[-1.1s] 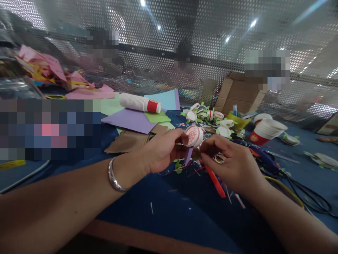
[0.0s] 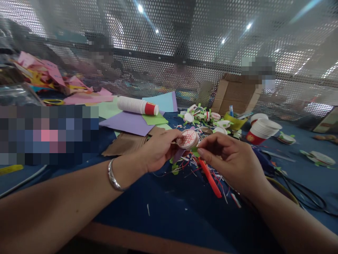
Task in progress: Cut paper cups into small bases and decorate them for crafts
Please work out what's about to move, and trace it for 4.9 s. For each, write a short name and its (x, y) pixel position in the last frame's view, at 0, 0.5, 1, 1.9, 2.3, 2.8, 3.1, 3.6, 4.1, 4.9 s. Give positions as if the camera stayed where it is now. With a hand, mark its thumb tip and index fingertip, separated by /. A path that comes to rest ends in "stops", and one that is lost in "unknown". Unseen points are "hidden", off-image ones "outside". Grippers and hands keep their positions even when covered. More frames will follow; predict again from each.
round paper cup base with red pattern and purple strip: (187, 140) (189, 141) (188, 141) (177, 126) (182, 132) (181, 132) (182, 130) (175, 122) (176, 123) (185, 136)
small green paper cutout: (195, 152) (196, 153) (195, 153) (191, 144) (189, 140) (186, 143) (186, 140) (181, 130) (182, 131) (189, 147)
left hand: (185, 136)/(186, 140) (187, 135)/(186, 141) (187, 136)/(185, 142) (173, 126)/(173, 128) (178, 129)/(180, 135) (178, 129)/(179, 134) (177, 129)/(179, 132) (170, 123)/(171, 124) (171, 123)/(173, 125) (182, 134)/(187, 135)
right hand: (198, 150)/(199, 150) (199, 151)/(200, 150) (196, 151)/(198, 149) (193, 158)/(190, 160) (213, 145)/(214, 147) (252, 151)/(260, 155) (231, 144)/(234, 148) (177, 159)/(179, 160) (177, 162)/(179, 162) (194, 157)/(195, 157)

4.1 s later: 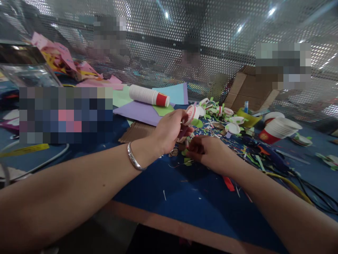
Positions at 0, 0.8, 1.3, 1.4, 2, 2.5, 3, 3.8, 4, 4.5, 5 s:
round paper cup base with red pattern and purple strip: (192, 114) (202, 129) (198, 125) (198, 125) (201, 130) (201, 134) (201, 134) (201, 134) (202, 134) (203, 132) (204, 132)
small green paper cutout: (198, 123) (206, 139) (202, 133) (202, 132) (200, 142) (201, 148) (200, 148) (200, 147) (201, 147) (203, 146) hidden
small green paper cutout: hidden hidden hidden hidden (214, 138) (213, 140) hidden hidden hidden (216, 137) (230, 123)
left hand: (187, 115)/(188, 117) (198, 125)/(204, 127) (195, 124)/(201, 125) (195, 124)/(203, 124) (199, 124)/(200, 130) (200, 126)/(203, 132) (200, 126)/(202, 132) (203, 127)/(201, 133) (203, 126)/(202, 133) (203, 124)/(204, 130) (207, 132)/(205, 113)
right hand: (189, 153)/(191, 154) (208, 149)/(209, 150) (205, 146)/(206, 143) (205, 144)/(208, 142) (215, 136)/(216, 135) (214, 139)/(215, 138) (213, 139)/(214, 137) (211, 138)/(214, 136) (212, 138)/(215, 136) (214, 135)/(217, 134) (231, 121)/(232, 123)

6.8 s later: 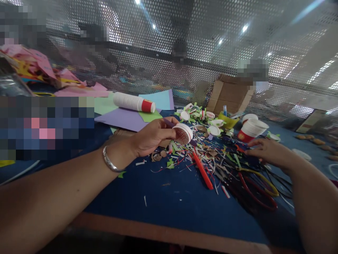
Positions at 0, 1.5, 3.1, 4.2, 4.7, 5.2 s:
dark blue hot glue gun: (249, 153) (293, 126) (246, 147) hidden hidden hidden
left hand: (181, 135)/(179, 130) (183, 139)/(178, 133) (185, 143)/(181, 137) stops
right hand: (242, 150)/(246, 148) (292, 115)/(282, 137) (225, 156)/(218, 152) unknown

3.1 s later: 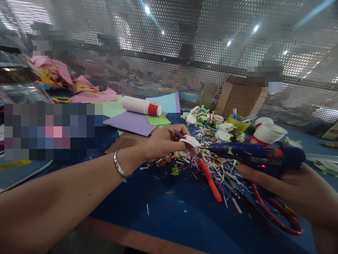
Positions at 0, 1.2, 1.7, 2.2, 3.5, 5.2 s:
dark blue hot glue gun: (262, 157) hidden hidden hidden (270, 169) (270, 169)
left hand: (191, 149)/(188, 142) (193, 149)/(189, 143) (193, 148)/(189, 143) (191, 150)/(188, 142) (183, 142)/(183, 141) (185, 140)/(188, 139)

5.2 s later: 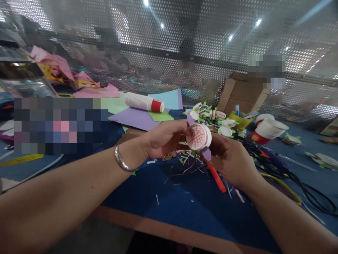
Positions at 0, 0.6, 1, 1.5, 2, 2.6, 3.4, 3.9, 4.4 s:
round paper cup base with red pattern and purple strip: (199, 137) (201, 134) (196, 130) (190, 139) (188, 149) (189, 156) (189, 157) (189, 146) (190, 148)
small green paper cutout: hidden hidden (198, 145) (205, 148) (198, 169) (195, 171) hidden hidden hidden
left hand: (192, 135)/(195, 133) (195, 133)/(195, 131) (190, 130)/(193, 129) (186, 135)/(190, 135) (189, 144)/(188, 145) (190, 152)/(189, 151) (193, 153)/(187, 153) (191, 141)/(193, 142) (191, 145)/(195, 145)
right hand: (199, 155)/(203, 154) (201, 152)/(202, 150) (200, 149)/(201, 148) (207, 148)/(206, 146) (199, 170)/(195, 136) (196, 172)/(190, 142) (197, 170)/(190, 144) (200, 159)/(198, 134) (200, 161)/(195, 138)

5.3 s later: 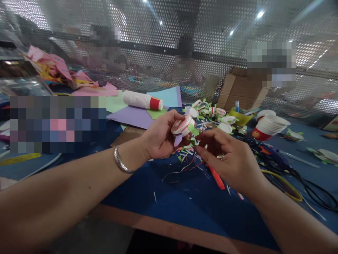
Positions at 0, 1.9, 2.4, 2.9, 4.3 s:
round paper cup base with red pattern and purple strip: (182, 126) (193, 137) (194, 137) (193, 135) (192, 141)
dark blue hot glue gun: (271, 156) hidden hidden (264, 130) (262, 139)
left hand: (183, 119)/(186, 123) (195, 140)/(194, 126) (195, 141)/(192, 127) (193, 139)/(192, 124) (193, 144)/(193, 127)

